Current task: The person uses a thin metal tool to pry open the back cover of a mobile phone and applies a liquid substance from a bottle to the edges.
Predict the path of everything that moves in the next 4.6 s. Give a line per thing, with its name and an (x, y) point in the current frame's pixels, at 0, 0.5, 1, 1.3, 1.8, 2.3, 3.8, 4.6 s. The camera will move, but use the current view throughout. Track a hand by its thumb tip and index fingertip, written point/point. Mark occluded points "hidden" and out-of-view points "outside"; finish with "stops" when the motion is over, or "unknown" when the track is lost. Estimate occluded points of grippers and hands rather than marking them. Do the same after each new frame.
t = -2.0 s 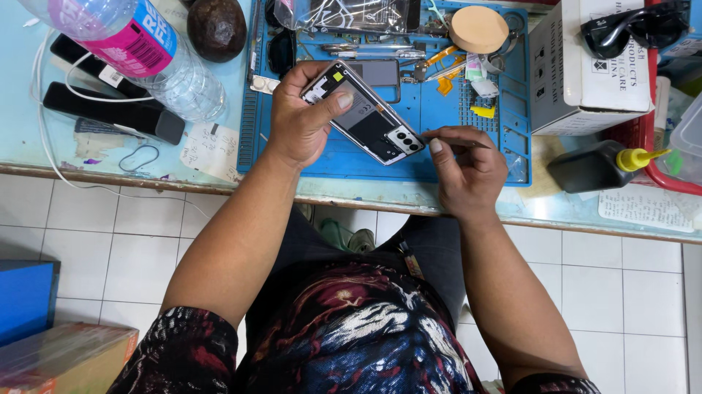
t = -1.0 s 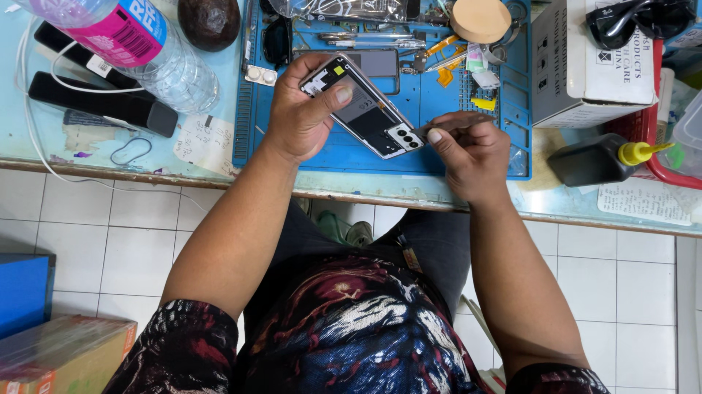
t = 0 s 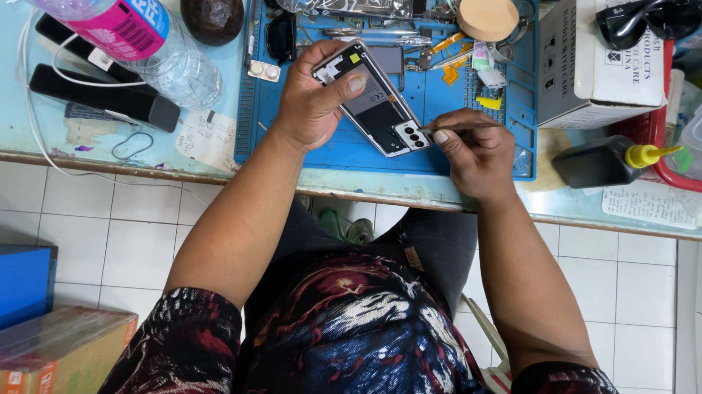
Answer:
smartphone with exposed back: (371, 98) (375, 104) (373, 104) (373, 104) (373, 105) (376, 104) (409, 101) (410, 102)
thin flat metal pry tool: (461, 127) (469, 141) (469, 137) (468, 137) (467, 127) (467, 118) (457, 130) (462, 133)
left hand: (355, 84)/(350, 51) (360, 90)/(354, 57) (358, 89)/(352, 57) (359, 90)/(354, 59) (360, 92)/(356, 61) (365, 90)/(361, 57) (424, 82)/(431, 49) (427, 85)/(434, 49)
right hand: (436, 131)/(438, 127) (447, 140)/(451, 136) (443, 134)/(451, 130) (441, 132)/(448, 128) (442, 125)/(446, 123) (443, 124)/(444, 121) (434, 132)/(440, 127) (440, 133)/(445, 134)

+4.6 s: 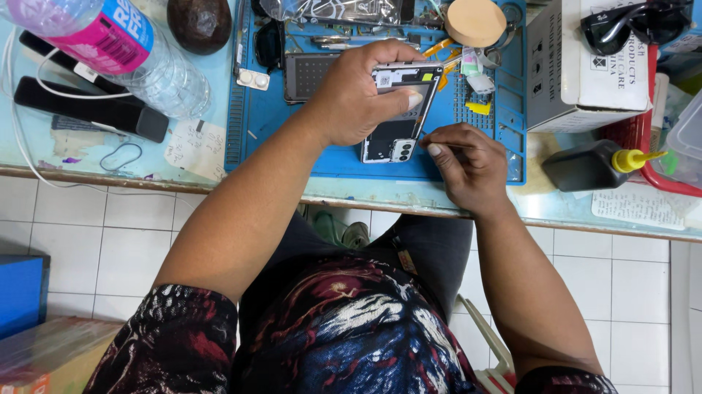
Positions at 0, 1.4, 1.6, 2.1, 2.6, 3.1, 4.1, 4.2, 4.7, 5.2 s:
smartphone with exposed back: (400, 114) (404, 112) (404, 110) (403, 110) (403, 110) (402, 110) (393, 110) (388, 108) (348, 105) (360, 104)
thin flat metal pry tool: (452, 143) (455, 120) (454, 118) (450, 128) (449, 126) (447, 129) (444, 118) (442, 117) (403, 96) (418, 94)
black bottle with yellow nozzle: (591, 166) (591, 166) (591, 166) (591, 166) (591, 166) (591, 166) (591, 166) (591, 166) (591, 166) (476, 144)
left hand: (416, 97)/(422, 63) (416, 96)/(423, 61) (417, 92)/(424, 57) (418, 91)/(424, 58) (417, 90)/(420, 55) (416, 90)/(420, 55) (409, 88)/(410, 58) (403, 88)/(401, 55) (342, 84)/(333, 51) (355, 89)/(356, 69)
right hand: (430, 143)/(435, 144) (434, 133)/(436, 135) (433, 133)/(436, 135) (429, 135)/(431, 135) (427, 134)/(429, 134) (425, 134)/(428, 137) (426, 134)/(428, 133) (432, 133)/(433, 130) (569, 183)/(620, 186) (476, 169)/(487, 123)

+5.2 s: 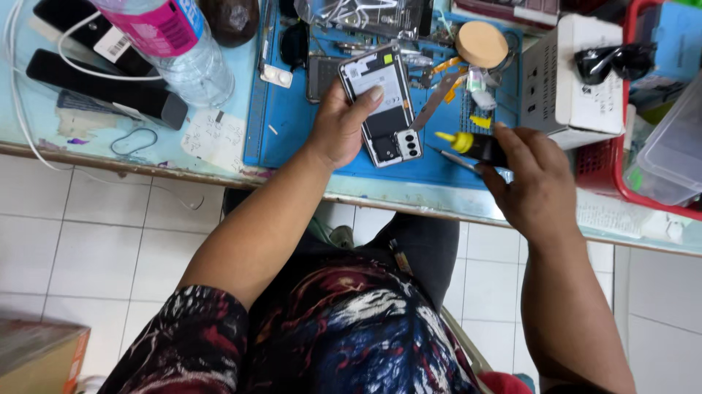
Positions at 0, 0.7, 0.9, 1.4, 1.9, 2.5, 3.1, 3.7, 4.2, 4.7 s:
smartphone with exposed back: (381, 106) (380, 104) (381, 104) (381, 104) (376, 107) (372, 114) (371, 121) (376, 123) stops
thin flat metal pry tool: (435, 101) (431, 95) (431, 95) (433, 95) (429, 99) (422, 108) (417, 129) (422, 135) (420, 138) (419, 144)
black bottle with yellow nozzle: (488, 149) (465, 129) (464, 129) (466, 130) (539, 169) (560, 174) stops
left hand: (379, 91)/(379, 73) (378, 91)/(378, 70) (379, 91)/(379, 68) (381, 92)/(381, 70) (374, 94)/(373, 75) (373, 90)/(372, 73) (377, 96)/(373, 69) (388, 107)/(376, 68) stops
right hand: (484, 172)/(499, 131) (466, 149)/(462, 107) (464, 149)/(460, 108) (464, 148)/(460, 109) (524, 174)/(562, 154) (546, 213)/(560, 221) (423, 134)/(418, 132) (405, 145)/(407, 147) (402, 147)/(402, 149) (405, 153)/(406, 154)

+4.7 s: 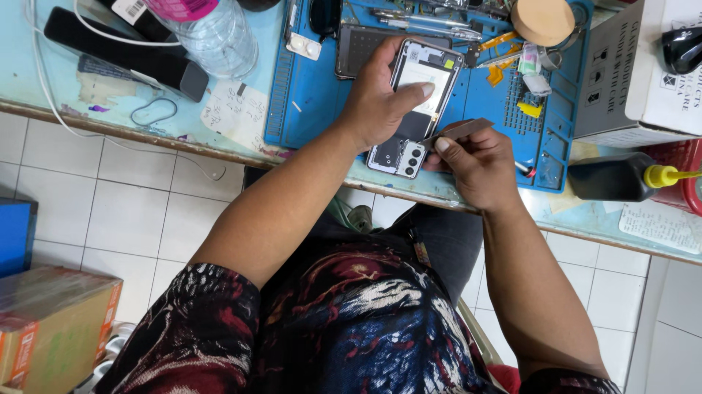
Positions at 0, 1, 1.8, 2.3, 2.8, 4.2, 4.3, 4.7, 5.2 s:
thin flat metal pry tool: (458, 132) (453, 126) (450, 122) (448, 123) (449, 126) (450, 128) (449, 126) (463, 137) (464, 146)
left hand: (429, 88)/(423, 40) (431, 91)/(425, 43) (430, 92)/(426, 44) (432, 96)/(432, 50) (433, 94)/(432, 49) (433, 98)/(433, 53) (432, 98)/(433, 53) (426, 85)/(419, 35) (421, 76)/(413, 35)
right hand: (441, 142)/(442, 142) (429, 137)/(433, 141) (426, 137)/(432, 138) (435, 134)/(442, 135) (435, 135)/(441, 136) (437, 136)/(438, 138) (436, 135)/(439, 136) (457, 136)/(459, 139) (455, 142)/(457, 145)

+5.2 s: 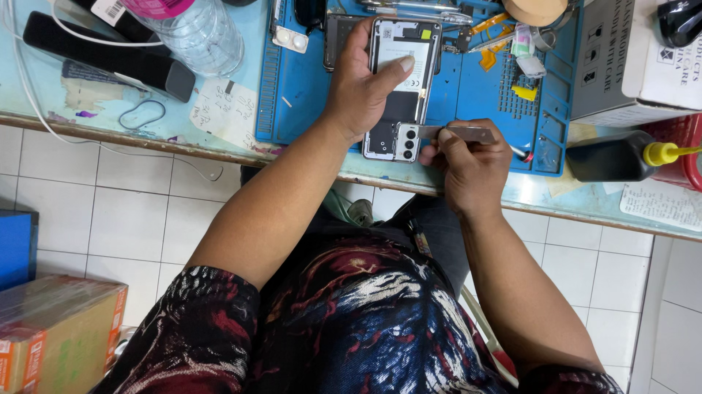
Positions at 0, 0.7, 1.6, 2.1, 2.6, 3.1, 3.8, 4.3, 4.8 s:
thin flat metal pry tool: (456, 134) (462, 139) (463, 138) (460, 139) (459, 144) stops
left hand: (408, 64)/(399, 21) (401, 58)/(389, 18) (405, 65)/(396, 19) (407, 66)/(398, 23) (408, 69)/(400, 24) (405, 66)/(394, 22) (400, 60)/(388, 20) stops
right hand: (447, 130)/(449, 133) (451, 136)/(454, 131) (451, 135)/(448, 136) (445, 139)/(443, 138) (443, 147)/(442, 142) (449, 142)/(447, 144) (450, 146)/(449, 148) (448, 147)/(448, 148) (443, 149)/(445, 147)

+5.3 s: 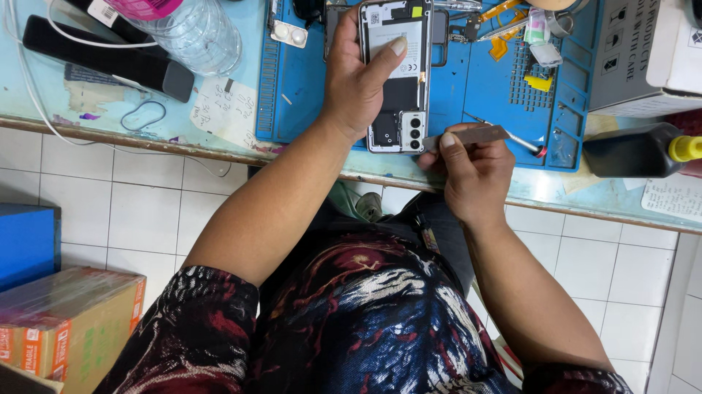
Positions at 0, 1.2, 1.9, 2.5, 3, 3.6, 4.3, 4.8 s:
smartphone with exposed back: (396, 77) (396, 74) (394, 74) (392, 69) (384, 60) stops
thin flat metal pry tool: (466, 137) (466, 138) (463, 142) (473, 131) (471, 137) (471, 127) (467, 120) (470, 117)
left hand: (400, 48)/(386, 7) (399, 46)/(383, 3) (400, 45)/(384, 3) (393, 38)/(378, 5) (381, 31)/(362, 1) (373, 29)/(355, 1) (372, 27)/(354, 1) (378, 29)/outside
right hand: (449, 135)/(446, 135) (445, 138)/(447, 135) (442, 142)/(445, 137) (462, 126)/(459, 127) (460, 129)/(458, 126) (461, 120)/(463, 114) (451, 120)/(450, 111) (455, 115)/(453, 110)

